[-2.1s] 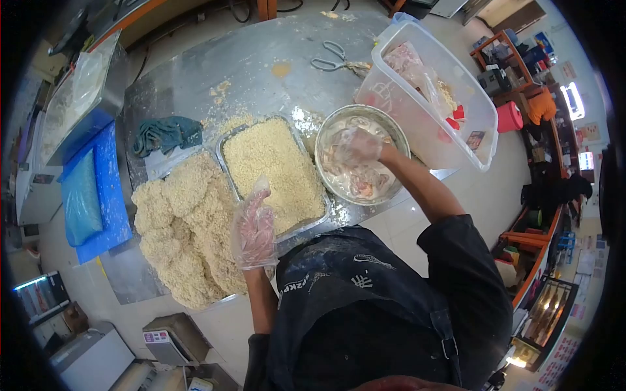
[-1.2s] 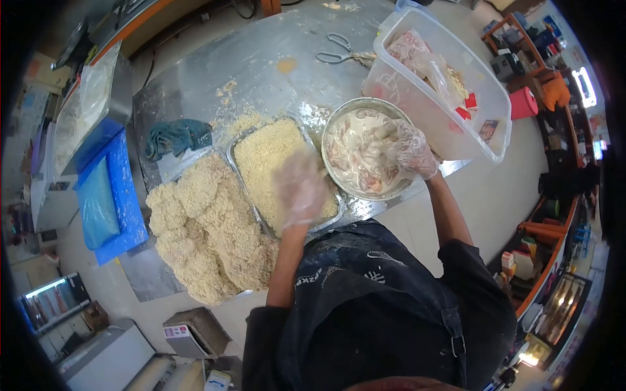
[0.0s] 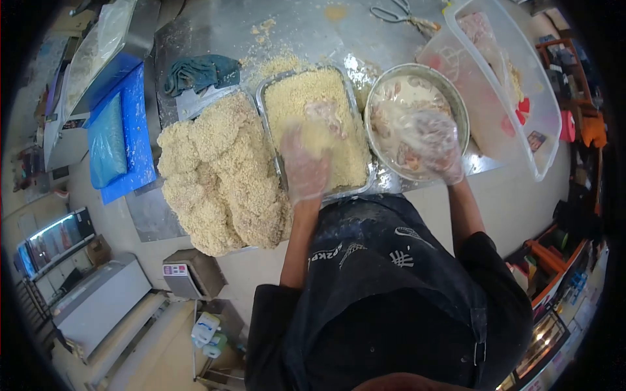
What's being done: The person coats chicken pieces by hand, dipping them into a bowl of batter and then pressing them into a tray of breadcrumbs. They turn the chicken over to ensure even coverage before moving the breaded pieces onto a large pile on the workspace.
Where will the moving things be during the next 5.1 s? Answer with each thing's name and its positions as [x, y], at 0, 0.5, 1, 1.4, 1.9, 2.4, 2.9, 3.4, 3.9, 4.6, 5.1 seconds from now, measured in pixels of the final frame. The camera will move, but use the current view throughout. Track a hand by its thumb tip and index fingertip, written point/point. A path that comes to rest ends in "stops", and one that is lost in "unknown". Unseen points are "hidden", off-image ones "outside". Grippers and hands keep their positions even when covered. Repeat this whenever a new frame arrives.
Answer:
chicken piece: [324, 116] [324, 116] [320, 124] [315, 121] [310, 112] [305, 115] [231, 196] [198, 205] [198, 205] [198, 205] hidden
left hand: [332, 149]/[291, 129] [334, 142]/[302, 120] [327, 135]/[319, 111] [330, 179]/[303, 157] [350, 112]/[316, 81] [318, 128]/[308, 108] [226, 208]/[213, 190] [189, 225]/[159, 219] [161, 274]/[155, 255] [183, 294]/[183, 278] [181, 209]/[174, 182]
right hand: [411, 155]/[410, 130] [429, 157]/[427, 142] [427, 158]/[424, 142] [426, 159]/[424, 142] [427, 161]/[424, 144] [431, 154]/[428, 135] [429, 145]/[425, 126] [410, 114]/[399, 101] [439, 117]/[432, 99] [445, 95]/[440, 79] [411, 97]/[409, 91]

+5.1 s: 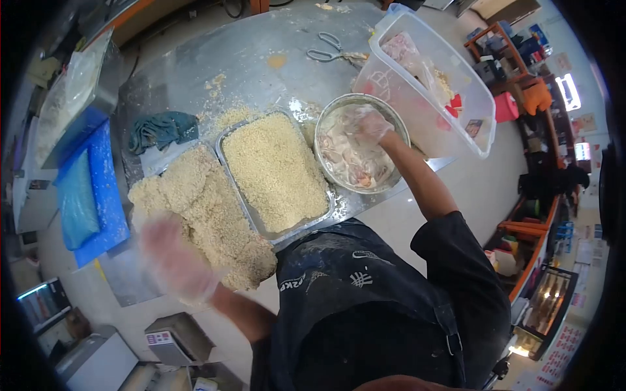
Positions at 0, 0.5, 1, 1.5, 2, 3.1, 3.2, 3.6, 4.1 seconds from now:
chicken piece: [356, 127] [373, 139] [296, 133] [271, 161] [271, 161] [344, 144] [340, 129] stops
left hand: [166, 249]/[156, 225] [307, 184]/[292, 165] [303, 207]/[259, 193] [290, 174]/[246, 166] [292, 192]/[264, 182] [288, 185]/[265, 150] [301, 193]/[263, 163] [284, 170]/[233, 154] [287, 178]/[271, 182]
right hand: [352, 125]/[350, 120] [379, 134]/[372, 115] [309, 149]/[291, 146] [353, 175]/[347, 162] [373, 172]/[368, 158] [364, 175]/[365, 158] [365, 175]/[364, 157] [371, 178]/[367, 161] [371, 176]/[370, 159]

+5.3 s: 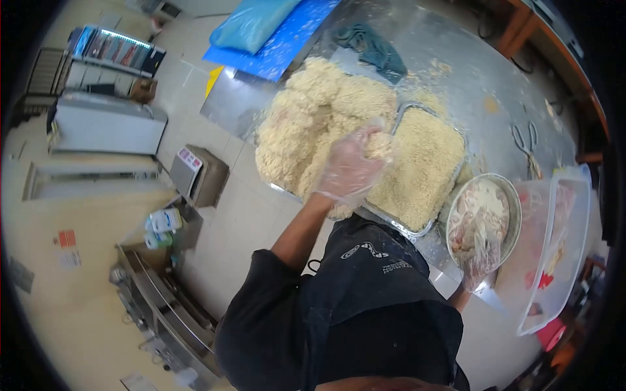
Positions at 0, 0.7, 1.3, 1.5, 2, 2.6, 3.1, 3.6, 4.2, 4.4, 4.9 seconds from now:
metal tray piled with breaded chicken: [323, 129] [323, 129] [323, 129] [323, 129] [323, 129] [323, 129] [323, 129] [337, 113] [339, 108] stops
chicken piece: [377, 147] [291, 127] [291, 127] [291, 127] [291, 127] [291, 127] [291, 127] hidden hidden hidden hidden
chicken piece: hidden hidden hidden hidden hidden hidden hidden hidden [500, 226] [497, 224] [502, 213]
left hand: [381, 160]/[377, 130] [261, 145]/[281, 136] [412, 181]/[415, 163] [414, 174]/[418, 163] [411, 159]/[411, 154] [322, 141]/[323, 133] [264, 161]/[262, 157] [276, 164]/[275, 157] [307, 182]/[313, 184] [370, 198]/[375, 201] [346, 204]/[356, 207]
right hand: [474, 248]/[483, 238] [460, 206]/[460, 193] [502, 210]/[506, 197] [502, 210]/[506, 197] [505, 210]/[511, 196] [503, 208]/[511, 193] [500, 206]/[509, 193] [502, 220]/[511, 210] [504, 224]/[509, 219] [496, 222]/[502, 210] [494, 223]/[502, 208]

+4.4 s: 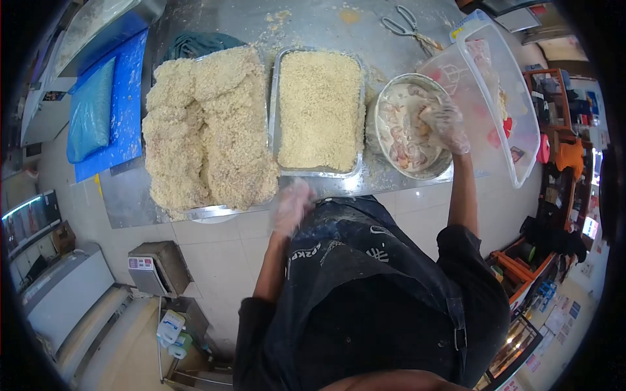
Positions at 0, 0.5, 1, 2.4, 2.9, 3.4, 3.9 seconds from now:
chicken piece: [428, 117] [426, 104] [419, 107] [421, 94] [446, 105] [464, 119] [432, 86]
left hand: [298, 187]/[304, 184] [281, 207]/[292, 201] [255, 201]/[242, 191] [388, 189]/[388, 181] [337, 183]/[338, 175] [355, 109]/[347, 98] [335, 183]/[319, 152]
right hand: [427, 116]/[425, 102] [425, 118]/[423, 100] [417, 107]/[416, 97] [425, 94]/[423, 77] [442, 114]/[448, 96] [459, 121]/[457, 114] [431, 99]/[424, 79]

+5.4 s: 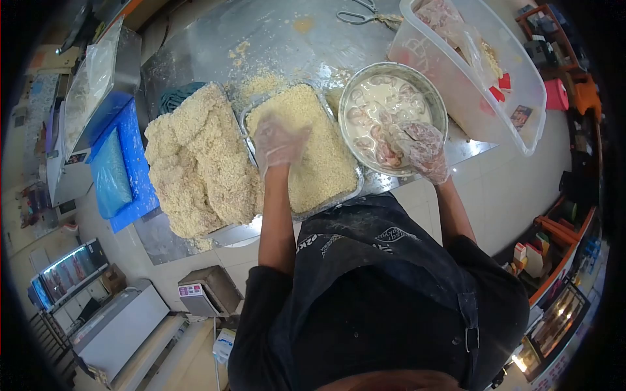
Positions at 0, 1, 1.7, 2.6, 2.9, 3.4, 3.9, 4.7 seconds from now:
chicken piece: [284, 137] [290, 135] [290, 135] [283, 127] [226, 133] [192, 158] [187, 162] [190, 166]
left hand: [300, 128]/[274, 118] [316, 168]/[304, 145] [305, 142]/[275, 126] [295, 135]/[282, 118] [235, 137]/[218, 120] [201, 158]/[185, 150] [195, 148]/[186, 154] [252, 128]/[236, 119]
right hand: [405, 154]/[402, 139] [405, 152]/[401, 136] [407, 153]/[403, 137] [410, 154]/[411, 133] [409, 152]/[409, 130] [404, 148]/[401, 124] [377, 117]/[373, 106] [406, 115]/[397, 98]

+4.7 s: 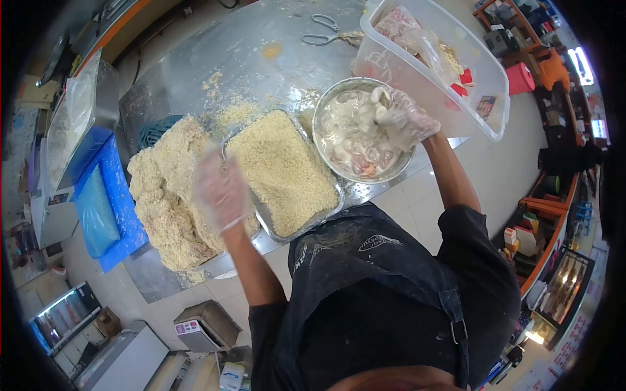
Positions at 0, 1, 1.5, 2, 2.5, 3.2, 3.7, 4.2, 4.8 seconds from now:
chicken piece: [377, 109] [364, 112] [345, 121] [389, 110] [384, 108] [380, 148] [333, 110] [280, 163] [280, 163]
small clump of breadcrumbs: hidden hidden hidden hidden [265, 168] [421, 66] hidden hidden hidden
left hand: [234, 153]/[218, 146] [286, 151]/[279, 140] [251, 145]/[247, 134] [302, 179]/[289, 151] [278, 171]/[271, 162] [417, 73]/[421, 49] [292, 180]/[262, 166] [295, 199]/[268, 192] [307, 185]/[261, 169]
right hand: [376, 124]/[365, 109] [360, 120]/[354, 98] [346, 126]/[341, 120] [392, 121]/[388, 100] [392, 125]/[388, 100] [375, 156]/[370, 139] [353, 151]/[340, 106] [330, 191]/[318, 176] [386, 159]/[381, 145]

